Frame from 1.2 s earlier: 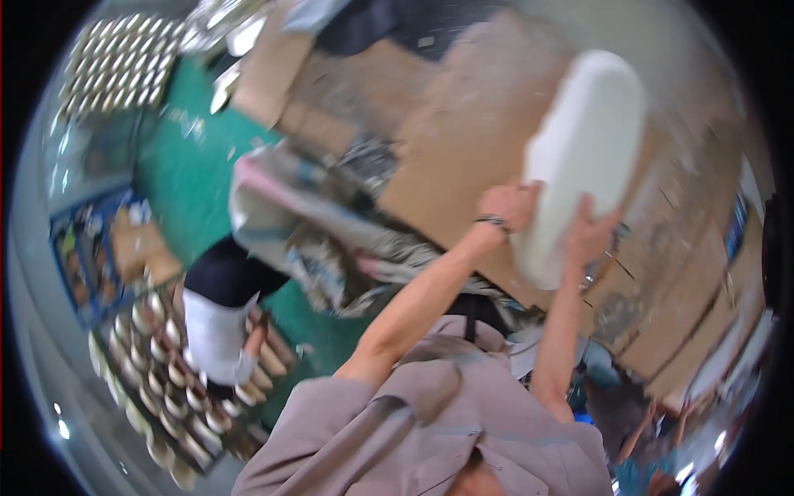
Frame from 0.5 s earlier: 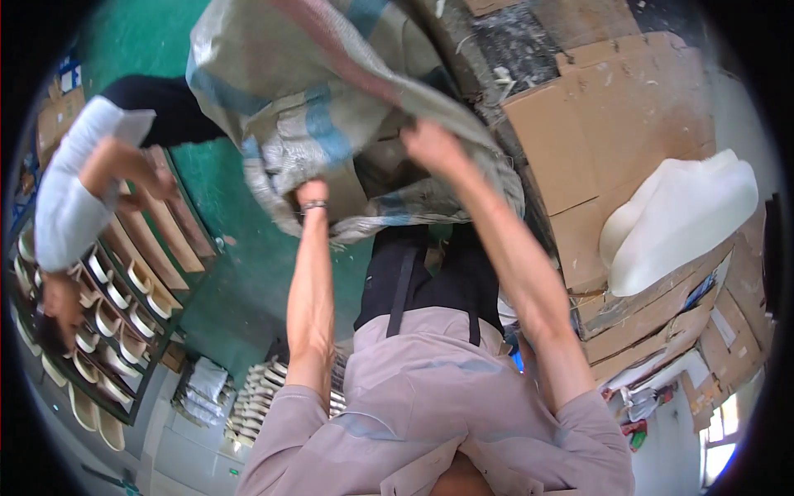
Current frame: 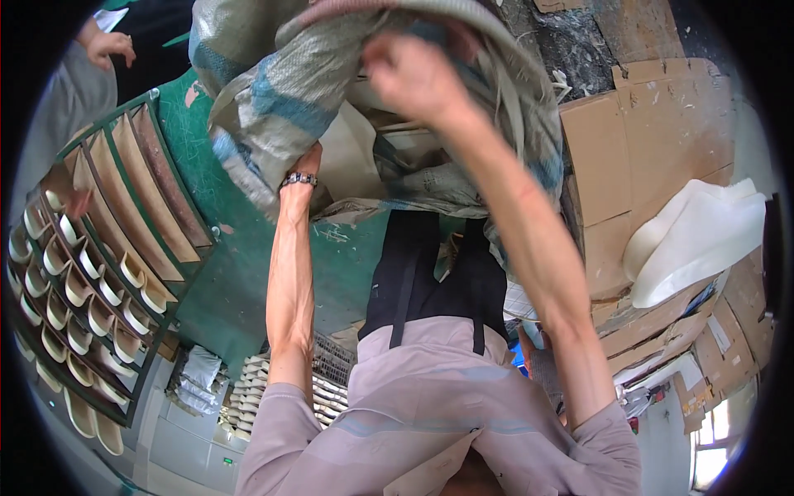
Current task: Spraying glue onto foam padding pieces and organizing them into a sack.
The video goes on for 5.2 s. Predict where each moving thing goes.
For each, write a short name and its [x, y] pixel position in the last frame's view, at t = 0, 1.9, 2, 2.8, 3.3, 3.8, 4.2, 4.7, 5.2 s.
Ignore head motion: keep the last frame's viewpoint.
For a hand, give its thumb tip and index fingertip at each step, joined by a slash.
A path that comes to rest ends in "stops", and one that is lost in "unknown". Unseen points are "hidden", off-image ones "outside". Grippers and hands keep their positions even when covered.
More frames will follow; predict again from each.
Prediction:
white foam seat pad: [347, 155] [611, 316] [725, 342] [704, 221] [705, 248] [707, 254] stops
striped woven sack: [372, 105] [359, 44] [359, 44] [359, 44] [405, 75] [411, 113] [412, 87] [372, 113] [380, 120]
left hand: [311, 132]/[289, 119] [579, 435]/[646, 462] unknown
right hand: [373, 75]/[376, 57] [675, 309]/[651, 265] [666, 386]/[659, 329] [677, 270]/[683, 254] [697, 290]/[701, 278] [457, 182]/[465, 135] [500, 60]/[505, 65] [425, 132]/[423, 100] [429, 158]/[417, 147]

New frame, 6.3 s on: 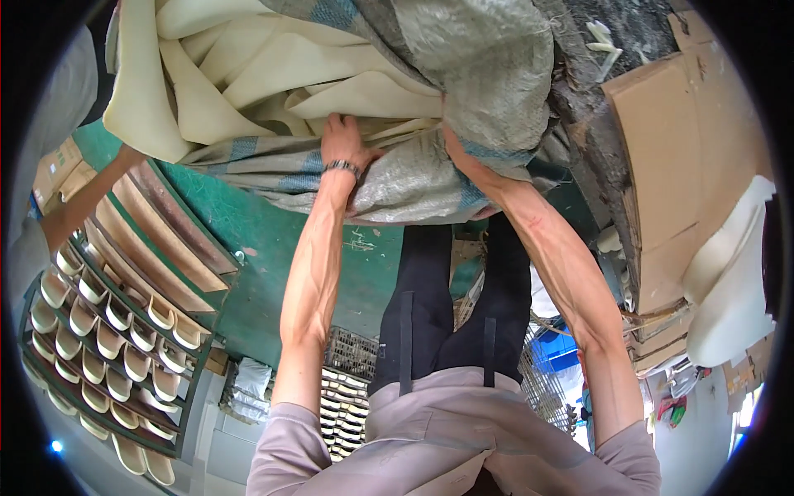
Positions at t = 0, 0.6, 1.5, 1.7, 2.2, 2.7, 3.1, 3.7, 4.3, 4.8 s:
white foam seat pad: hidden hidden [296, 162] [287, 223] outside hidden hidden hidden hidden hidden
left hand: [379, 151]/[347, 125] [351, 99]/[350, 110] [313, 212]/[333, 176] [311, 265]/[332, 216] outside/[170, 413] unknown
right hand: [456, 132]/[457, 111] [359, 74]/[344, 46] [372, 205]/[360, 170] [391, 262]/[369, 231] outside unknown

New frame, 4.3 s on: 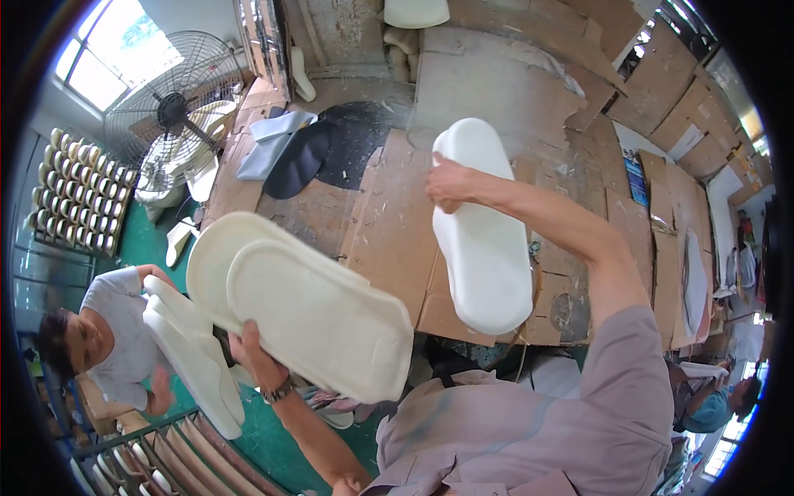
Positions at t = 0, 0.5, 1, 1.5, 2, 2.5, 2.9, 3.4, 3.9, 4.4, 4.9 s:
white foam seat pad: [481, 229] [482, 221] [504, 225] [504, 225] hidden hidden hidden hidden hidden hidden hidden
white foam seat pad: [320, 320] [332, 239] [375, 267] [468, 367] [486, 337] [475, 321] stops
white foam seat pad: [230, 242] [308, 145] [324, 160] [438, 199] [484, 202] [488, 204] [496, 200] [500, 218] [512, 225] [517, 215] [509, 215]
metal glue spray gun: [535, 250] [535, 250] [535, 250] [535, 250] [535, 250] [519, 256] [523, 257] [562, 317] [563, 462] [541, 484] [538, 470]
left hand: [249, 321]/[242, 302] [314, 129]/[271, 122] [292, 103]/[228, 117] [367, 197]/[328, 139] [464, 200]/[439, 189] [479, 216]/[448, 186] [492, 242]/[466, 195] [495, 250]/[467, 188] [494, 285]/[461, 221] [500, 267]/[469, 201] [485, 286]/[457, 226]
right hand: [450, 201]/[447, 198] [496, 223]/[528, 205] [414, 310]/[442, 239] [500, 287]/[491, 242] [528, 261]/[532, 237] [512, 276]/[518, 263] [518, 273]/[524, 261] [553, 330]/[565, 325] [540, 471]/[565, 452] [522, 491]/[563, 470] [517, 472]/[563, 453]

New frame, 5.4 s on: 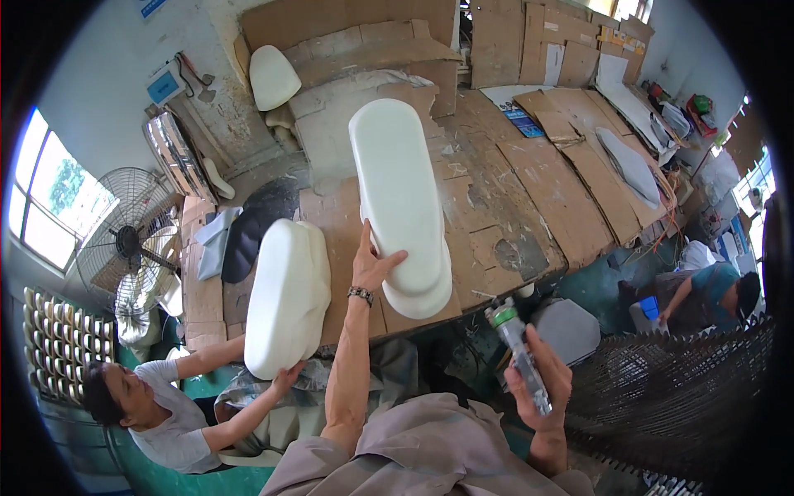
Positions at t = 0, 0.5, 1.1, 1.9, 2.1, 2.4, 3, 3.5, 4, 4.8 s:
white foam seat pad: [422, 303] [422, 303] [422, 303] [422, 303] [422, 303] [422, 303] [422, 303] [422, 303] [403, 222] [402, 221]
white foam seat pad: [397, 196] [392, 198] [390, 198] [394, 195] [394, 197] [353, 160] [206, 256] [226, 274] stops
metal glue spray gun: [520, 353] [524, 371] [524, 391] [553, 400] [541, 380] [504, 373] [480, 371] [494, 354] [505, 362] [518, 393]
left hand: [405, 255]/[366, 226] [389, 275]/[377, 260] [386, 277]/[383, 263] [385, 270]/[389, 261] [395, 248]/[403, 238] [343, 223]/[354, 205] [208, 280]/[211, 269] [320, 271]/[301, 266] [396, 296]/[382, 282] [399, 306]/[396, 292]
right hand: [506, 372]/[527, 329] [510, 389]/[527, 347] [513, 407]/[531, 369] [540, 412]/[557, 378] [527, 398]/[542, 361] [494, 387]/[504, 349] [477, 382]/[481, 350] [486, 370]/[498, 333] [495, 379]/[511, 337] [505, 410]/[519, 374]

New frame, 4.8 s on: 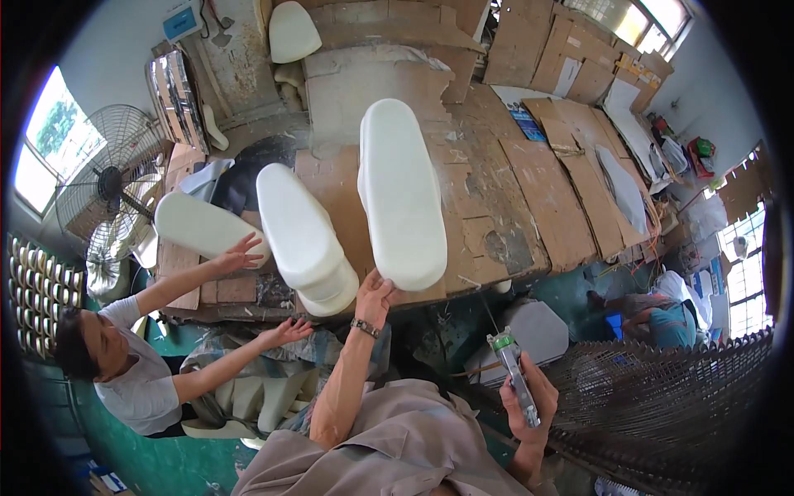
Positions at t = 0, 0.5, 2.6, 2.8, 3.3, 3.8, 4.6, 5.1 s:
metal glue spray gun: [514, 376] [504, 401] [491, 279] [495, 285] [499, 344] [518, 382] [533, 405] [531, 380]
left hand: [388, 280]/[386, 265] [389, 278]/[386, 264] [385, 239]/[357, 213] [392, 245]/[367, 222] [387, 269]/[371, 254] [383, 293]/[377, 282] [372, 274]/[371, 266] [390, 248]/[386, 238]
right hand: [499, 392]/[517, 357] [498, 410]/[510, 377] [483, 292]/[497, 253] [484, 302]/[500, 261] [493, 352]/[509, 316] [507, 396]/[526, 363] [524, 418]/[537, 386] [523, 391]/[540, 357]

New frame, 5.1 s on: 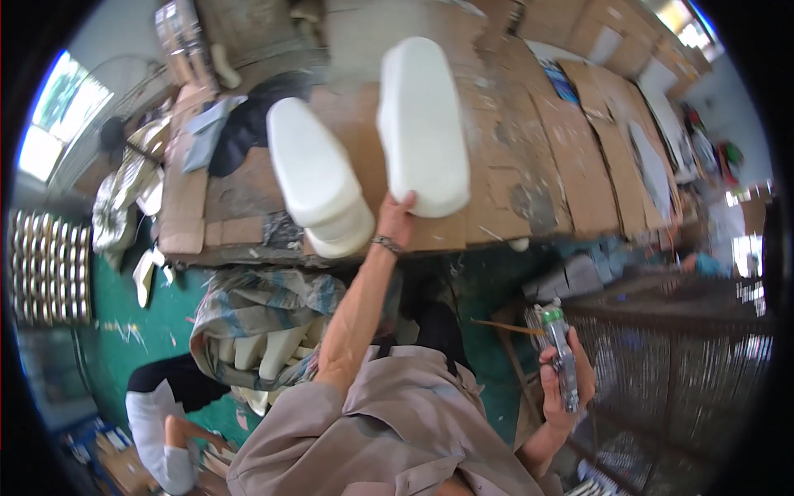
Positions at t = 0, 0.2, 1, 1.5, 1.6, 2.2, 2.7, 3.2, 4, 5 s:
white foam seat pad: hidden [429, 201] [429, 201] [424, 128] [432, 129] [427, 134] [430, 134] [429, 136] [430, 140] [391, 80]
white foam seat pad: [423, 128] [419, 104] [223, 170] stops
metal glue spray gun: [557, 353] [546, 321] [524, 262] [529, 276] [533, 282] [545, 276] [549, 275] [551, 314] [576, 362] [561, 239]
left hand: [411, 189]/[408, 178] [392, 163]/[384, 146] [235, 210]/[222, 213] [422, 182]/[399, 184] [432, 184]/[407, 183] [412, 189]/[395, 187] [398, 212]/[404, 207] [408, 218]/[410, 211] [395, 220]/[398, 210] [390, 166]/[379, 151]
right hand: [548, 364]/[569, 329] [537, 333]/[551, 295] [519, 278]/[527, 239] [519, 292]/[534, 249] [522, 299]/[539, 257] [537, 288]/[551, 252] [543, 286]/[557, 248] [546, 326]/[561, 292] [570, 373]/[582, 338] [555, 250]/[557, 214]

